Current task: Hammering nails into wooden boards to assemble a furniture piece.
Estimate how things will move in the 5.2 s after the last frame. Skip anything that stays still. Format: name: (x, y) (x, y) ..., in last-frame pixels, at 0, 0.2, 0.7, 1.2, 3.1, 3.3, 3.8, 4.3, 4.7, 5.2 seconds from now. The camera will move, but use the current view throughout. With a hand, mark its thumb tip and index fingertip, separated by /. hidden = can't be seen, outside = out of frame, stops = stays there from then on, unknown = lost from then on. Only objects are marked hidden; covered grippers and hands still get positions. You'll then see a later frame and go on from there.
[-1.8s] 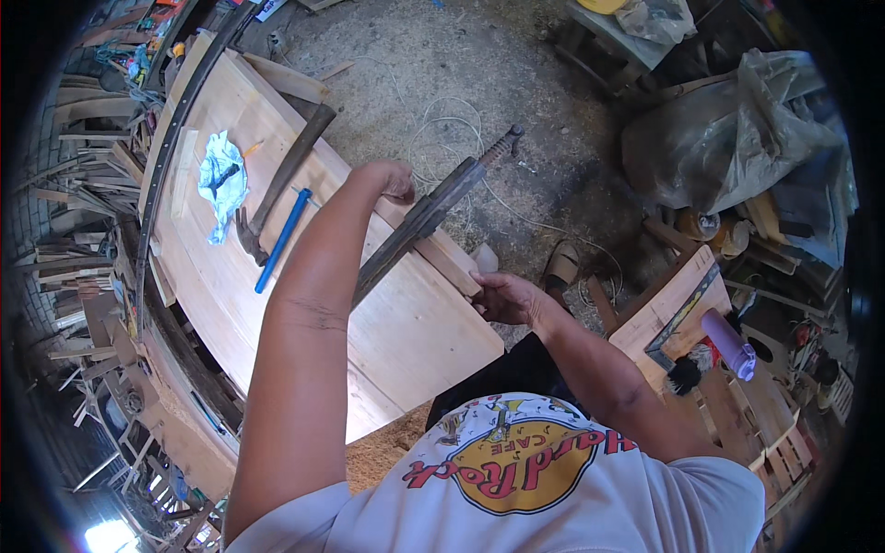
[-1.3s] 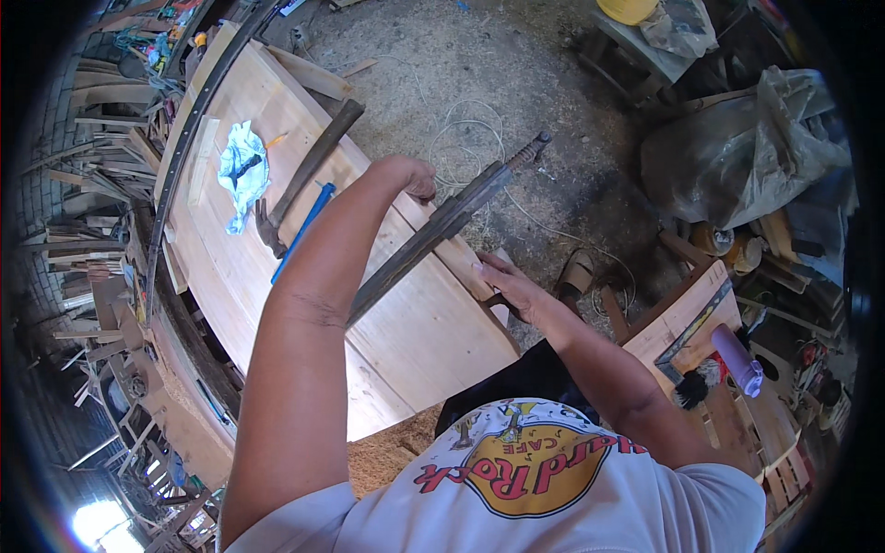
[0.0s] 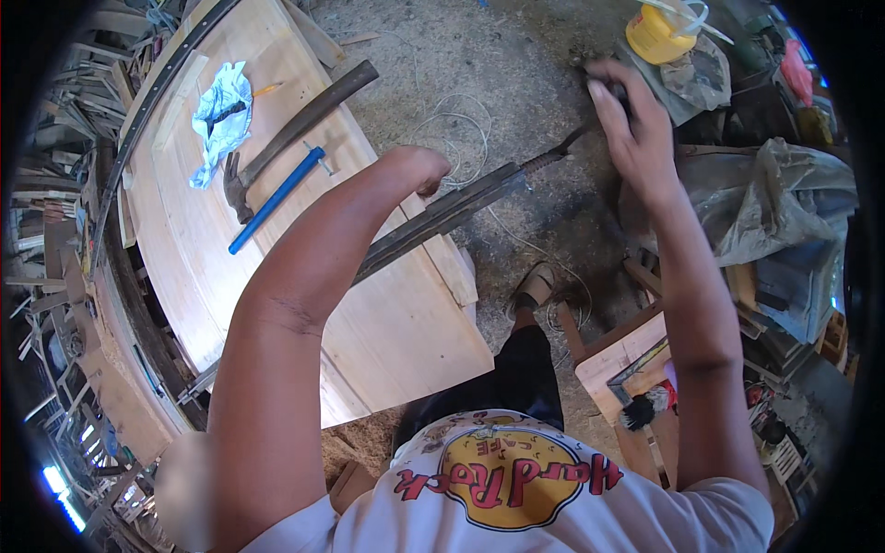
claw hammer: (290, 134) (290, 134) (290, 134) (290, 134) (267, 152) (242, 152) (541, 37) (556, 28) (553, 68) (574, 51)
long metal bar clamp with crank handle: (401, 242) (404, 239) (400, 245) (346, 275) (290, 321) (309, 304) (354, 265) (384, 237) (389, 233) (396, 217)
short wooden block: (442, 252) (442, 248) (440, 246) (424, 228) stops
left hand: (415, 194)/(424, 184) (413, 194)/(424, 185) (435, 163)/(434, 157) (443, 275)/(399, 239) (432, 254)/(399, 219) (423, 271)/(384, 235) (481, 212)/(449, 202) (563, 143)/(537, 153) (572, 136)/(526, 143) (498, 135)/(466, 140)
right hand: (596, 93)/(597, 71) (533, 45)/(539, 16) (498, 48)/(500, 28) (492, 65)/(469, 51) (337, 103)/(325, 81) (315, 113)/(312, 93) (574, 87)/(566, 80) (580, 58)/(580, 47) (578, 78)/(576, 72) (600, 82)/(598, 66)

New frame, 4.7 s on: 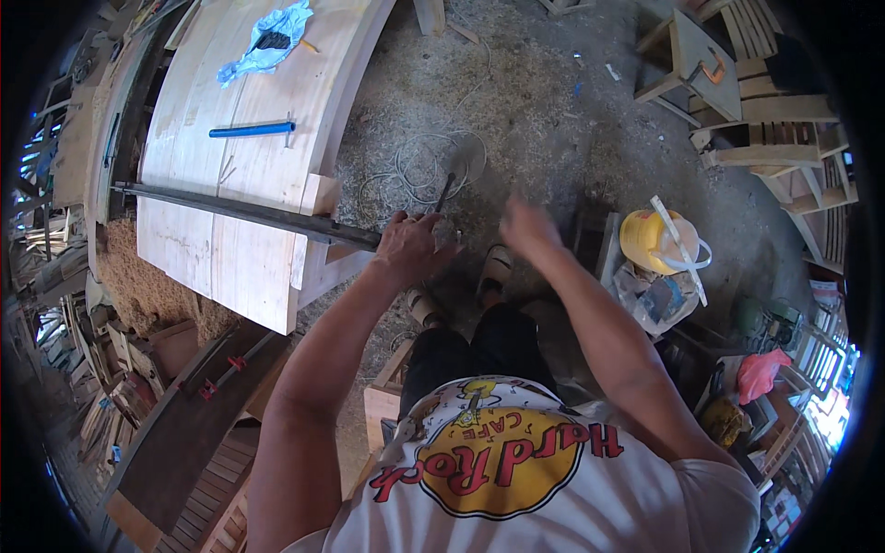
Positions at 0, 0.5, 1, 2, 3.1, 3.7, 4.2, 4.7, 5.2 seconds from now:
claw hammer: (495, 196) (527, 198) (491, 223) (436, 262) (538, 275) (510, 298) (494, 326) (477, 324) (533, 310)
long metal bar clamp with crank handle: (279, 218) (284, 216) (279, 220) (264, 225) (282, 202) (273, 200) (261, 200) (250, 214) (244, 219)
left hand: (457, 251)/(430, 226) (389, 213)/(372, 199) (298, 188)/(303, 209) (302, 189)/(305, 208) (427, 228)/(438, 222) (422, 232)/(437, 227) (406, 225)/(428, 216) (421, 230)/(433, 219) (434, 230)/(431, 223)
right hand: (514, 217)/(522, 210) (531, 233)/(545, 221) (484, 226)/(485, 216) (462, 282)/(458, 268) (544, 309)/(557, 301) (531, 330)/(544, 315) (512, 344)/(531, 323) (511, 339)/(529, 314) (548, 292)/(557, 277)

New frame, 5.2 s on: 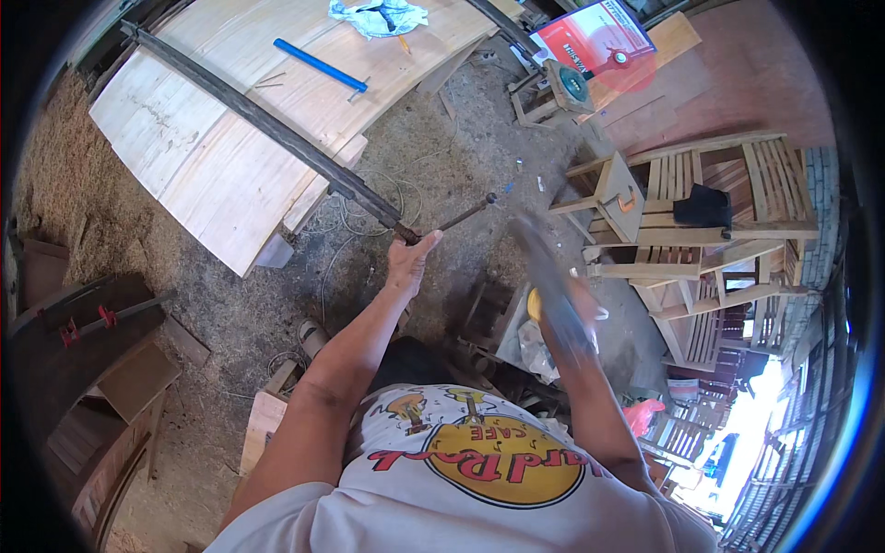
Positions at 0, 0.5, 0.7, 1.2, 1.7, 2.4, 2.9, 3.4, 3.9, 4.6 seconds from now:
claw hammer: (553, 283) (662, 314) (525, 238) (678, 250) (518, 251) (503, 249) (516, 250) (563, 216) (677, 210) (565, 206)
left hand: (437, 233)/(423, 231) (434, 233)/(425, 235) (434, 233)/(426, 235) (428, 227)/(423, 234) (435, 228)/(432, 236) (425, 239)/(418, 255) (442, 188)/(433, 185) (424, 184)/(422, 199) (416, 187)/(411, 202) (412, 198)/(408, 208)
right hand: (540, 290)/(551, 278) (596, 279)/(603, 275) (527, 259)/(539, 254) (610, 247)/(616, 241) (515, 269)/(526, 269) (502, 266)/(513, 266) (507, 270)/(518, 274) (536, 226)/(542, 222) (618, 184)/(619, 183) (527, 207)/(531, 210)

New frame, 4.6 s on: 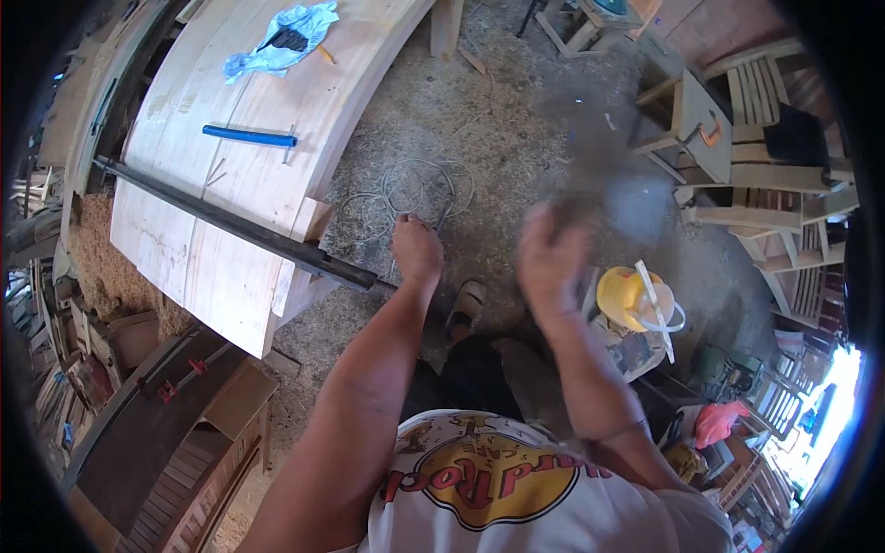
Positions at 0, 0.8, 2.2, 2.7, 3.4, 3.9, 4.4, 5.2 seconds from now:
claw hammer: (588, 207) (489, 265) (642, 142) (536, 166) (513, 258) (527, 311) (513, 315) (472, 291)
long metal bar clamp with crank handle: (242, 228) (237, 241) (239, 241) (235, 245) (250, 241) (254, 246) (246, 232) (257, 240)
left hand: (408, 222)/(412, 229) (411, 245)/(406, 240) (402, 245)/(398, 250) (395, 256)/(392, 254) (439, 258)/(440, 251) (393, 262)/(399, 258) (410, 256)/(416, 258) (420, 314)/(412, 271)
right hand: (527, 225)/(539, 222) (483, 274)/(493, 265) (589, 132)/(593, 141) (525, 178)/(535, 183) (506, 267)/(510, 268) (515, 324)/(523, 326) (502, 338)/(513, 339) (469, 296)/(475, 298)

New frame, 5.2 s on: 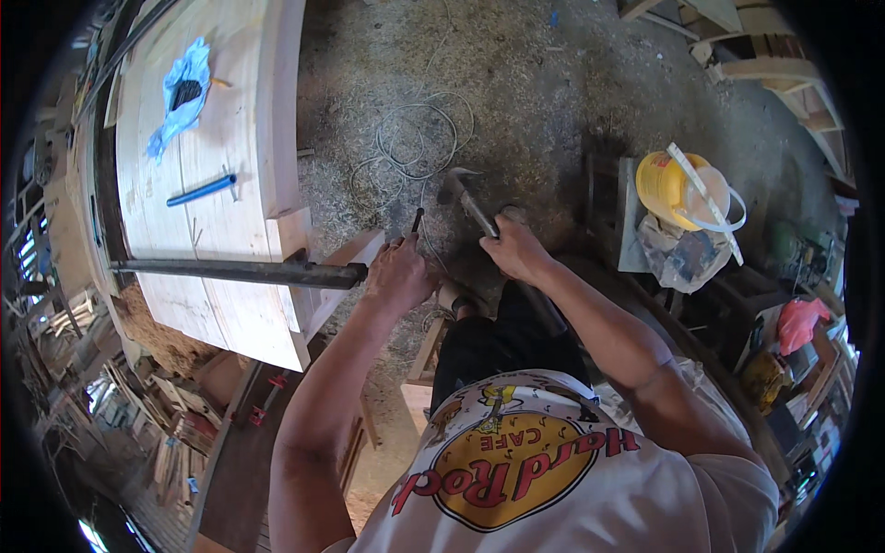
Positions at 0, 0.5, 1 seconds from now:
claw hammer: (489, 231) (478, 221) (475, 158)
left hand: (436, 276)/(413, 233) (432, 248)/(401, 240) (413, 251)/(394, 248)
right hand: (486, 239)/(496, 237) (476, 232)/(486, 227) (471, 164)/(486, 165)

